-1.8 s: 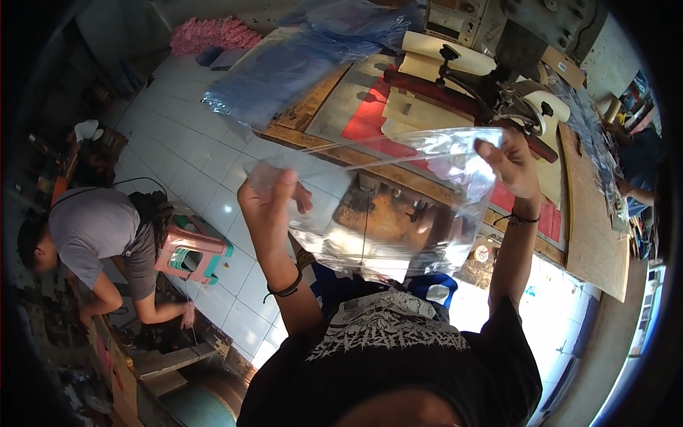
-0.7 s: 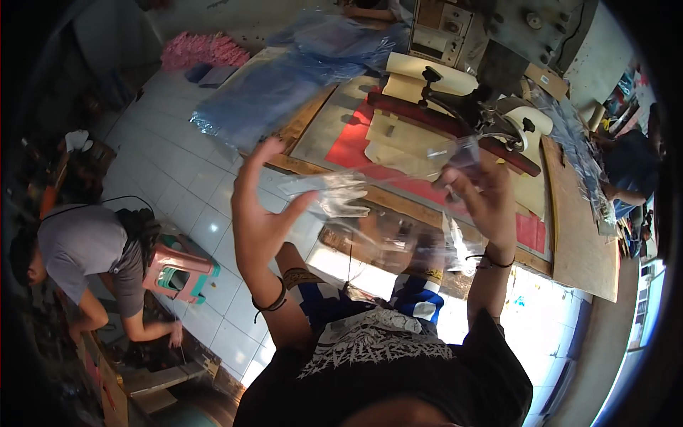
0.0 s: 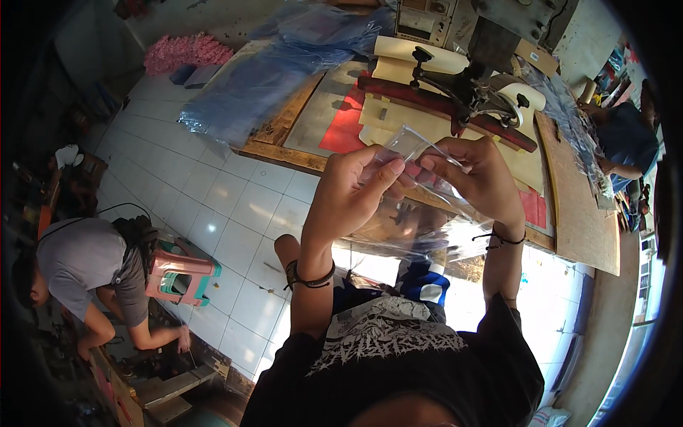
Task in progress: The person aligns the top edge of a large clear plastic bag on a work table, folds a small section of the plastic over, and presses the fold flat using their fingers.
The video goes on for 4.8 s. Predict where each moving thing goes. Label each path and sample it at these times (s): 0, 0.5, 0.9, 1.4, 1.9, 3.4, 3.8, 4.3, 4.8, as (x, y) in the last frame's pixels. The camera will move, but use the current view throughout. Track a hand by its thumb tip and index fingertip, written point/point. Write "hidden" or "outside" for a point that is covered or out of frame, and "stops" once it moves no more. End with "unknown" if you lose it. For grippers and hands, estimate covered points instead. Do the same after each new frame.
clear plastic bag: (411, 201) (415, 194) (432, 195) (430, 194) (431, 194) (425, 202) (429, 201) (433, 201) (410, 185)
left hand: (403, 163)/(409, 164) (379, 138)/(406, 162) (364, 139)/(401, 152) (363, 139)/(399, 149) (366, 141)/(396, 149) (385, 175)/(400, 160) (384, 178)/(394, 159) (374, 172)/(396, 154) (360, 137)/(372, 123)
right hand: (427, 163)/(422, 163) (425, 158)/(418, 145) (423, 159)/(427, 134) (423, 159)/(427, 135) (432, 187)/(436, 175) (446, 232)/(446, 216) (444, 243)/(444, 227) (430, 230)/(434, 213) (420, 215)/(422, 204)

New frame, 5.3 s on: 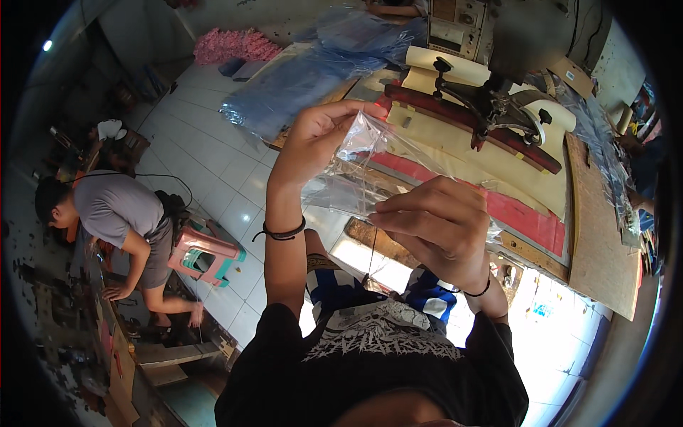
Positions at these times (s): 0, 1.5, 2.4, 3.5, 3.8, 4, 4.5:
clear plastic bag: (390, 184) (391, 211) (407, 201) (409, 203) (409, 203) (407, 206) (401, 212)
left hand: (366, 119)/(381, 113) (389, 149)/(398, 154) (369, 130)/(394, 141) (384, 140)/(401, 146) (383, 138)/(398, 147) (383, 140)/(395, 151) (384, 150)/(391, 158)
right hand: (391, 231)/(385, 219) (409, 157)/(411, 148) (419, 154)/(419, 138) (414, 151)/(412, 137) (413, 150)/(413, 147) (410, 148)/(408, 146) (399, 149)/(396, 149)

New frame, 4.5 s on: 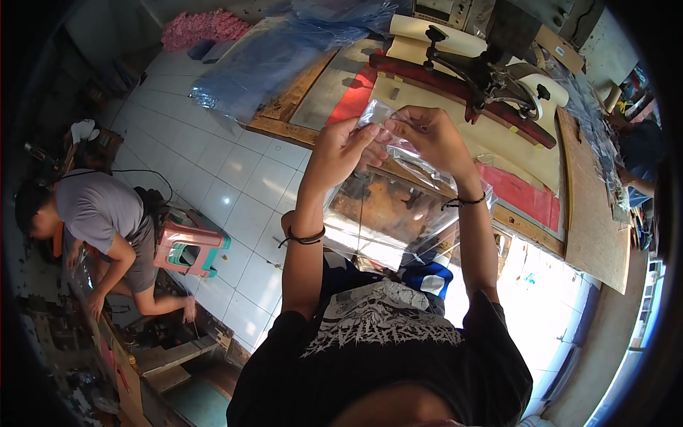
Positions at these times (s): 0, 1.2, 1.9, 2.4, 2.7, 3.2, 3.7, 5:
clear plastic bag: (397, 192) (394, 201) (388, 145) (375, 156) (367, 167) (329, 201) (313, 205) (413, 139)
left hand: (376, 126)/(383, 134) (325, 209)/(330, 209) (332, 173)/(334, 167) (304, 155)/(316, 146) (289, 131)/(308, 121) (304, 170)/(309, 140) (272, 184)/(285, 182) (276, 101)/(238, 112)
right hand: (392, 124)/(388, 124) (395, 118)/(401, 118) (445, 165)/(449, 163) (446, 173)/(449, 162) (444, 176)/(444, 161) (345, 145)/(350, 124) (337, 169)/(343, 150) (466, 180)/(464, 172)

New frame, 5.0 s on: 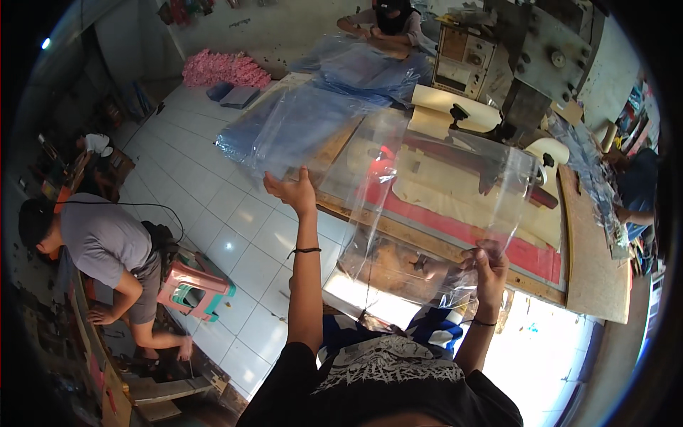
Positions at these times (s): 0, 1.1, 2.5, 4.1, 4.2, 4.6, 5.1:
clear plastic bag: (432, 213) (373, 75) hidden hidden hidden hidden hidden
clear plastic bag: hidden (308, 146) (458, 245) (444, 242) (447, 248) (450, 265) (455, 262)
left hand: (302, 166)/(264, 172) (311, 170)/(287, 165) (415, 213)/(411, 207) (411, 194)/(405, 196) (413, 201)/(406, 203) (418, 223)/(411, 219) (420, 219)/(414, 200)
right hand: (478, 250)/(476, 241) (342, 62)/(346, 68) (535, 238)/(529, 238) (505, 234)/(503, 230) (507, 240)/(506, 238) (508, 255)/(507, 253) (521, 244)/(514, 246)

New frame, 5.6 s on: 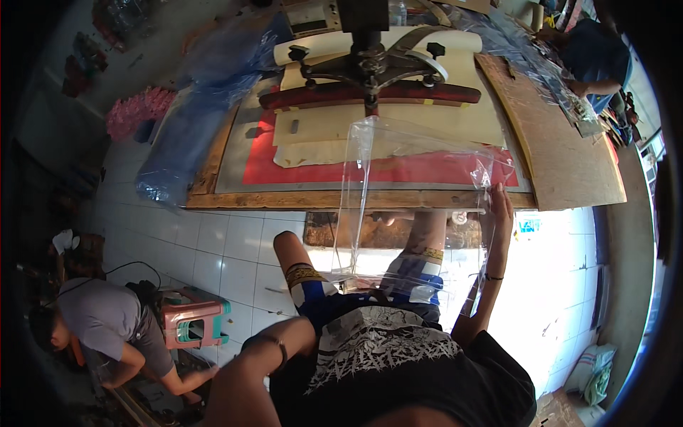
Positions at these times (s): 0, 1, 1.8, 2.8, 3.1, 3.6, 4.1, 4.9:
clear plastic bag: (418, 208) (419, 196) (438, 207) (399, 183) (388, 184) (379, 206) (372, 222) (371, 218)
left hand: outside (378, 251)/(387, 240) (380, 255)/(403, 248) (376, 195)/(361, 166) (329, 192)/(296, 161) (307, 220)/(292, 173) (336, 230)/(316, 182) (282, 211)/(268, 167)
right hand: (500, 186)/(485, 183) (520, 203)/(513, 188) (421, 254)/(441, 220) (420, 176)/(434, 153) (478, 163)/(495, 142) (457, 191)/(462, 148) (409, 201)/(425, 153) (428, 183)/(447, 143)

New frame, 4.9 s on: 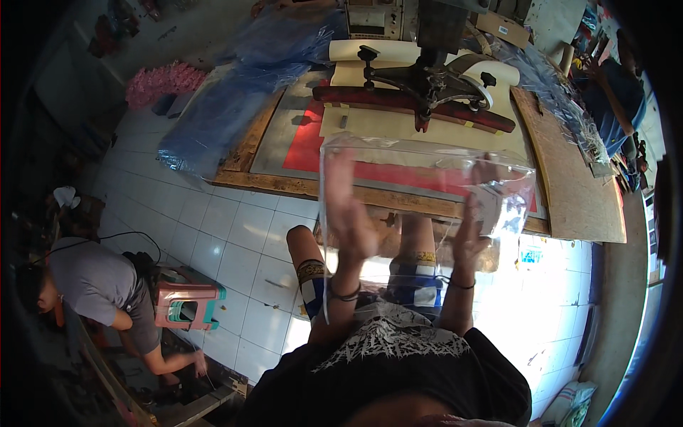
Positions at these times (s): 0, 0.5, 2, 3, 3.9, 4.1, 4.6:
clear plastic bag: (422, 219) (402, 220) (404, 220) (405, 227) stops
left hand: (337, 201)/(326, 155) (316, 179)/(306, 143) (357, 197)/(360, 182) (359, 196)/(361, 182) (332, 198)/(326, 154) (354, 201)/(344, 157) (381, 188)/(379, 145)
right hand: (471, 194)/(489, 161) (480, 181)/(498, 155) (455, 188)/(453, 185) (454, 189)/(448, 193) (513, 194)/(506, 167) (505, 185)/(495, 158) (446, 184)/(443, 156)

